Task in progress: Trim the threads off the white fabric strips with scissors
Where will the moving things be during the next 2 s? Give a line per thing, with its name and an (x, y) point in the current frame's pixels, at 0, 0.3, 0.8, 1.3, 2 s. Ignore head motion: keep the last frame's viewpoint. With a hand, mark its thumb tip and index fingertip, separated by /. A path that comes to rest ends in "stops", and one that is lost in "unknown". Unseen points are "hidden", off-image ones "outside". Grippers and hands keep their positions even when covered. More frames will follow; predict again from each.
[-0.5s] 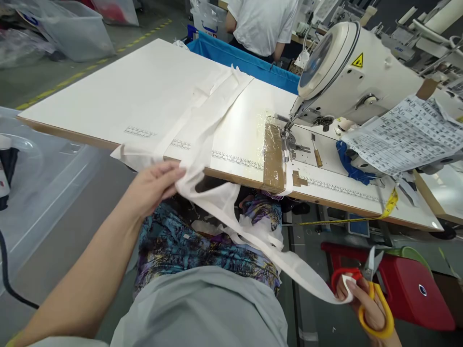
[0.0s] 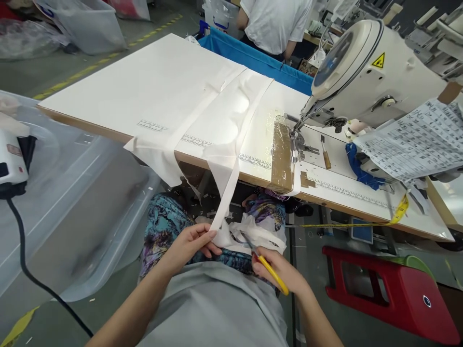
yellow and red handled scissors: (262, 260) (242, 249) (239, 247) (238, 246) (257, 255)
white fabric strip: (231, 149) (231, 152) (233, 154) (236, 145) (242, 144)
white fabric strip: (250, 238) (244, 232) (244, 230) (241, 231) (240, 232)
left hand: (221, 231)/(219, 238) (215, 233)/(212, 243) (215, 233)/(212, 244) (214, 231)/(213, 241) (202, 218)/(201, 219)
right hand: (251, 269)/(261, 269) (231, 258)/(248, 252) (227, 257)/(249, 248) (225, 253)/(247, 246) (241, 259)/(254, 259)

